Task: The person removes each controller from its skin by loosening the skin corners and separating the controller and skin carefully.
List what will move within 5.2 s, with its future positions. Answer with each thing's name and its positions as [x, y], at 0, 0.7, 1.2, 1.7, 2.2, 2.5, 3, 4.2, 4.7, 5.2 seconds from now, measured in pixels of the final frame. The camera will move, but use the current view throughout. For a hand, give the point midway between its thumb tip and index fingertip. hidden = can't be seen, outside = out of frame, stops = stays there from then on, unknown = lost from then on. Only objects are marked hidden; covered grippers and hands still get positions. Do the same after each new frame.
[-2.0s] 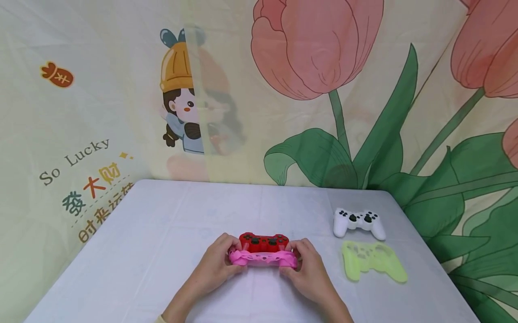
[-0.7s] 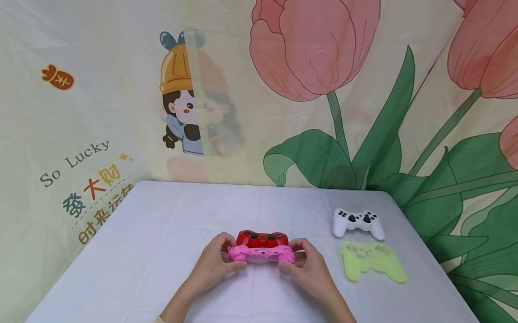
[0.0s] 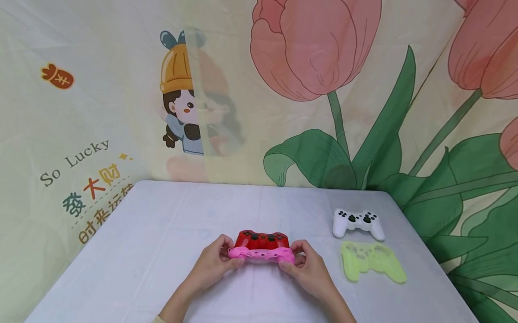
pink silicone controller skin: [261, 255] [261, 257] [261, 257] [262, 257] [262, 257] [263, 257] [263, 256] [262, 262] stops
right hand: [283, 258] [282, 262] [283, 261] [283, 261] [283, 261] [284, 261] [284, 259] [280, 260] [281, 266] [287, 270]

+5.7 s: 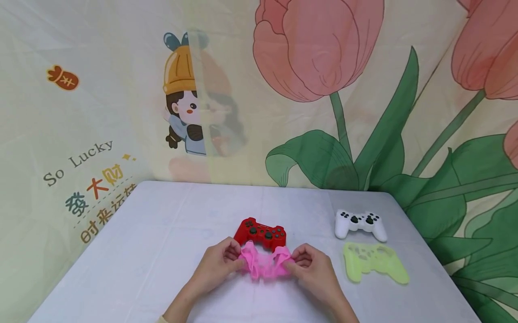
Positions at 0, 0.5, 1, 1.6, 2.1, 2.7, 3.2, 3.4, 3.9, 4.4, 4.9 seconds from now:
pink silicone controller skin: [265, 264] [265, 252] [264, 254] [264, 261] [264, 261] [264, 252] [264, 251] [264, 251] [265, 259] [264, 265] [262, 258]
left hand: [241, 259] [240, 246] [241, 246] [242, 253] [240, 252] [238, 245] [237, 242] [238, 242] [241, 253] [244, 254] [238, 247]
right hand: [287, 262] [287, 250] [285, 251] [283, 257] [283, 258] [286, 251] [286, 249] [286, 249] [283, 254] [283, 257] [284, 251]

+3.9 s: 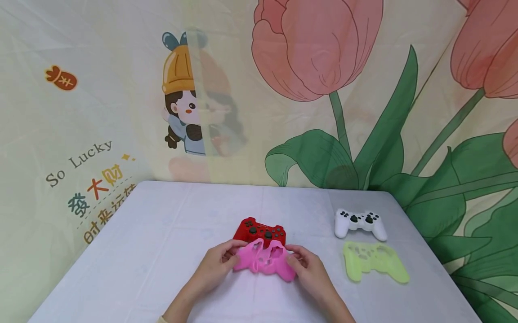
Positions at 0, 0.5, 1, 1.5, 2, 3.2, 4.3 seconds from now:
pink silicone controller skin: [265, 258] [264, 265] [262, 258] [260, 255] [248, 252] [194, 242] [191, 250]
left hand: [241, 252] [244, 253] [238, 247] [236, 245] [226, 240] [173, 230] [169, 238]
right hand: [283, 253] [283, 256] [284, 251] [283, 251] [271, 249] [216, 239] [216, 248]

